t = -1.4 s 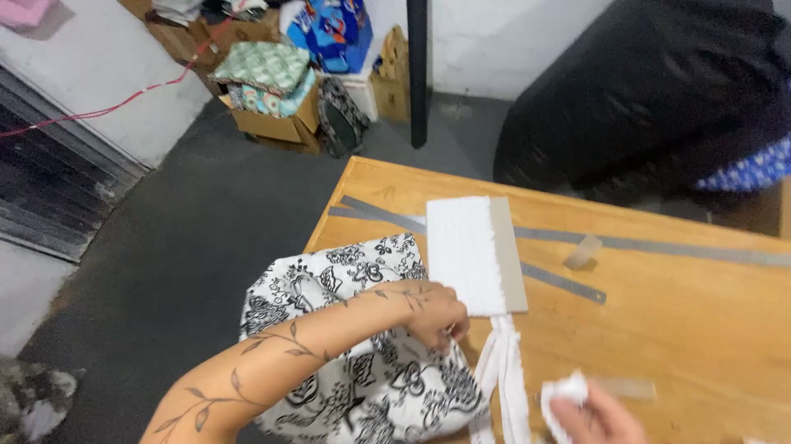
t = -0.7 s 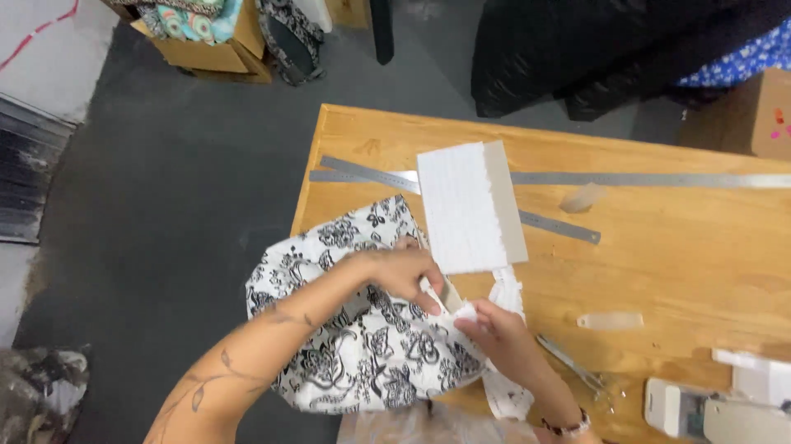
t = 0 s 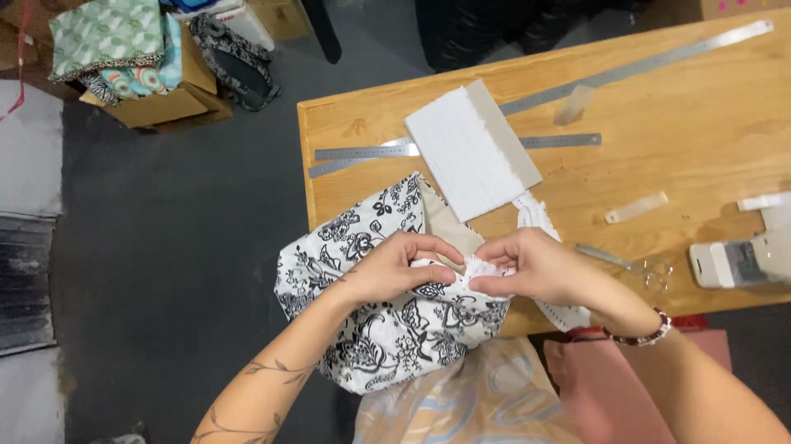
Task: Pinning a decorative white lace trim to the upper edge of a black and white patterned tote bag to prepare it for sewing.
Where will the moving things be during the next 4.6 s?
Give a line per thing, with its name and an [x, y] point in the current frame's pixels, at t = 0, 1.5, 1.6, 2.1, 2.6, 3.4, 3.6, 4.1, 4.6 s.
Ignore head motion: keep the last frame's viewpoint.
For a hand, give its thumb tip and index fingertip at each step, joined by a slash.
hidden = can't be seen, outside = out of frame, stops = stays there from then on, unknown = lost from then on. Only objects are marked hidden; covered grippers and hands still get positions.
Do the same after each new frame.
black and white patterned tote bag: [389, 296] [368, 306] [368, 306] [366, 302] [359, 291] [359, 292] [359, 289] stops
white lace trim: [492, 268] [470, 287] [467, 286] [463, 288] [475, 284] [457, 286] [451, 280] [437, 289] [436, 287]
left hand: [460, 279]/[464, 265] [437, 327]/[405, 308] [437, 329]/[402, 312] [436, 320]/[397, 307] [413, 286]/[381, 279] [402, 301]/[415, 287] [403, 301]/[415, 291] [423, 333]/[422, 296] [421, 311]/[421, 297]
right hand: [476, 287]/[468, 275] [457, 308]/[455, 301] [459, 304]/[457, 297] [462, 300]/[474, 306] [459, 302]/[450, 298] [443, 303]/[441, 295] [437, 298]/[438, 293] [431, 296]/[450, 303] [435, 337]/[428, 291]

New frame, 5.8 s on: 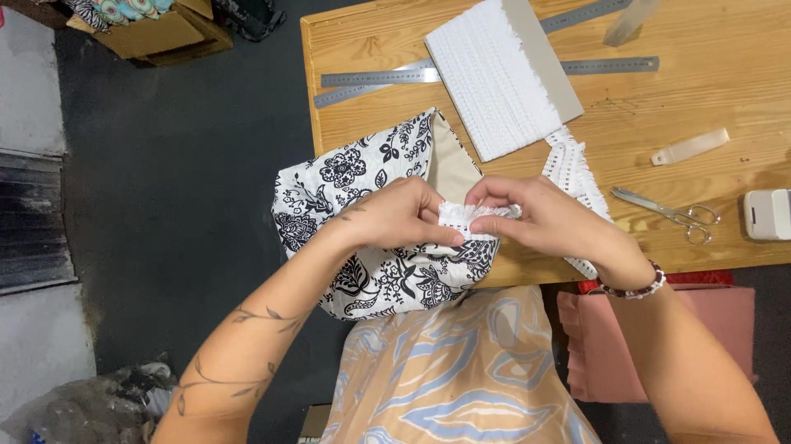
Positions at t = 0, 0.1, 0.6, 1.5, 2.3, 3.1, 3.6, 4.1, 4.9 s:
white lace trim: [470, 218] [472, 213] [460, 216] [452, 216] [451, 219] [447, 216] [447, 216] [445, 218] [450, 224]
left hand: [455, 245]/[449, 237] [457, 237]/[453, 230] [444, 236]/[442, 235] [439, 238]/[428, 244] [443, 239]/[423, 252] [441, 237]/[427, 248] [439, 237]/[425, 248] [429, 238]/[421, 249] [436, 234]/[439, 242]
right hand: [471, 225]/[464, 213] [474, 222]/[469, 202] [469, 232]/[466, 229] [466, 190]/[462, 187] [475, 224]/[484, 231] [469, 221]/[475, 230] [467, 218]/[475, 227] [462, 220]/[472, 231] [465, 235]/[469, 235]

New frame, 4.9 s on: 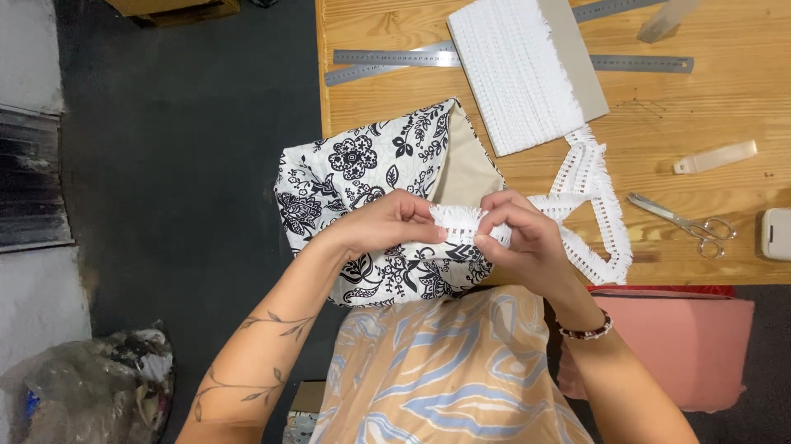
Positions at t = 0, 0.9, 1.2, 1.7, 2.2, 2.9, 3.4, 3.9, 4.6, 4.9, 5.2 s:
black and white patterned tote bag: [386, 202] [386, 205] [390, 212] [385, 216] [384, 220] [432, 354] [446, 237] [462, 252] [490, 232] [488, 219] [428, 219]
white lace trim: [462, 226] [480, 237] [481, 240] [481, 238] [464, 240] [540, 249] [429, 239] [465, 307] [507, 306] [497, 314] [506, 375]
left hand: [447, 235]/[450, 243] [441, 252]/[457, 246] [443, 254]/[460, 244] [451, 275]/[466, 251] [423, 283]/[439, 254] [421, 273]/[427, 261] [320, 274]/[330, 254] [388, 293]/[400, 305] [452, 263]/[452, 266] [430, 247]/[443, 261] [423, 317]/[433, 318]
right hand: [477, 238]/[481, 238] [485, 267]/[481, 200] [482, 253]/[470, 238] [478, 257]/[469, 238] [482, 265]/[467, 238] [631, 348]/[606, 334] [520, 231]/[501, 216] [516, 255]/[491, 231] [503, 254]/[476, 253] [512, 229]/[501, 221] [529, 300]/[507, 269]

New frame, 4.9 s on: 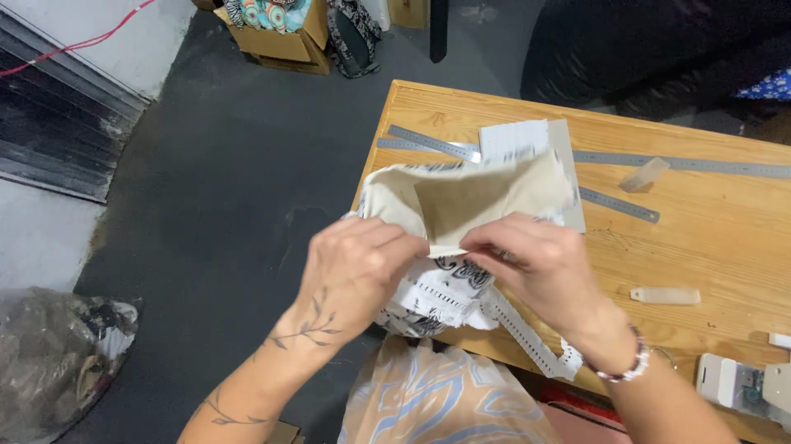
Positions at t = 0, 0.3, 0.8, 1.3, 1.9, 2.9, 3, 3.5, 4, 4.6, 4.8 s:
black and white patterned tote bag: [455, 241] [418, 212] [394, 226] [394, 227] [389, 229] [384, 244] [384, 242] [397, 237] [402, 235] [411, 234] [411, 232]
white lace trim: [442, 300] [433, 309] [395, 316] [394, 297] [399, 292] [379, 230] [380, 231] [400, 218] [402, 219] [423, 223] [425, 226]
left hand: [414, 244]/[420, 256] [398, 262]/[403, 266] [377, 274]/[377, 277] [382, 252]/[384, 259] [409, 239]/[401, 247] [383, 243]/[400, 250] [381, 245]/[402, 254] [364, 259]/[366, 240] [373, 250]/[362, 250] [400, 248]/[381, 253] [400, 252]/[383, 250]
right hand: [469, 255]/[463, 246] [459, 277]/[453, 258] [420, 285]/[423, 279] [424, 260]/[424, 262] [411, 234]/[419, 208] [408, 245]/[392, 213] [407, 247]/[386, 221] [434, 231]/[446, 243] [434, 230]/[453, 247] [454, 246]/[454, 250] [458, 251]/[447, 243]

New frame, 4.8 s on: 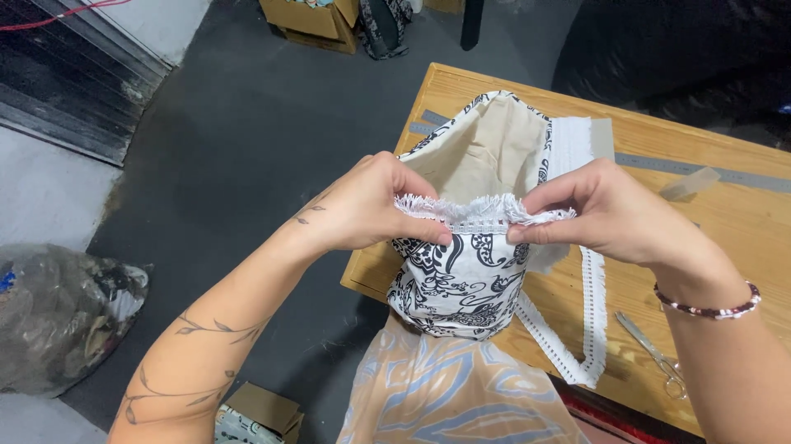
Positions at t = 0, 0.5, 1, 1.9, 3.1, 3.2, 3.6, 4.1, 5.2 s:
black and white patterned tote bag: [466, 220] [467, 219] [467, 218] [464, 219] [469, 216] [469, 217] [473, 216] [481, 213] [522, 210]
white lace trim: [482, 215] [481, 218] [478, 216] [476, 219] [476, 222] [476, 220] [483, 219] [526, 223] [542, 225]
left hand: [455, 239]/[436, 237] [459, 235]/[444, 237] [453, 226]/[447, 233] [443, 240]/[437, 239] [419, 242]/[429, 245] [420, 238]/[411, 249] [427, 241]/[395, 242] [531, 244]/[509, 248] [522, 233]/[508, 243]
right hand: [513, 244]/[500, 235] [515, 246]/[509, 226] [514, 243]/[511, 233] [509, 246]/[507, 229] [525, 249]/[528, 249] [525, 248]/[524, 250] [524, 248]/[519, 249] [532, 250]/[532, 252] [647, 262]/[656, 260]

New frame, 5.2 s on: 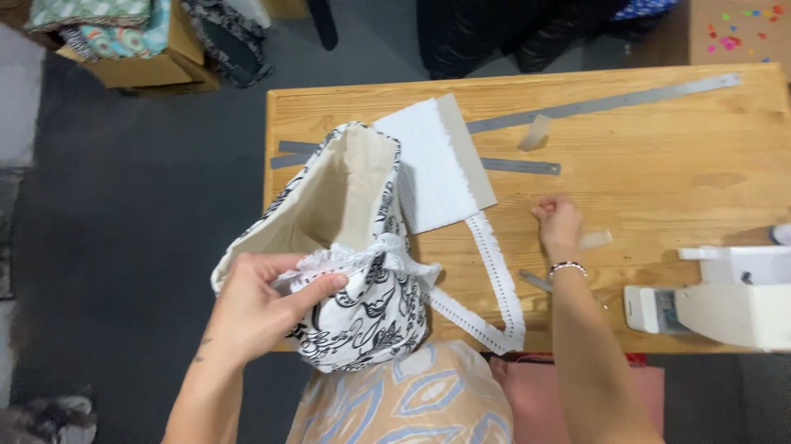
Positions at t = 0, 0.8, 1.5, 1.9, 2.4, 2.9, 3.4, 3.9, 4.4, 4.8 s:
black and white patterned tote bag: [340, 253] [299, 259] [292, 264] [291, 265] [281, 258] [298, 258] [302, 260] [304, 266] [303, 275] [299, 282]
white lace trim: [365, 259] [326, 268] [314, 276] [316, 274] [330, 338] [336, 289] [337, 289] [343, 308] [349, 321] [354, 314]
small sewing pin: hidden [344, 284] [335, 292] [341, 289] [395, 299] [387, 291] [364, 299] [360, 323] hidden hidden
left hand: [344, 278]/[340, 289] [330, 285]/[308, 309] [330, 287]/[283, 318] [326, 286]/[295, 309] [279, 331]/[285, 356] [310, 317]/[318, 303] [315, 306]/[335, 304] [335, 330]/[351, 320] [342, 345]/[358, 332] [325, 340]/[337, 342]
right hand: [535, 210]/[542, 205] [361, 291]/[345, 286] [340, 306]/[339, 287] [342, 294]/[347, 291] [364, 319]/[363, 312] [369, 285]/[365, 294] [365, 287]/[366, 300] [358, 321]/[366, 322] [357, 358]/[371, 335] [378, 329]/[361, 283]

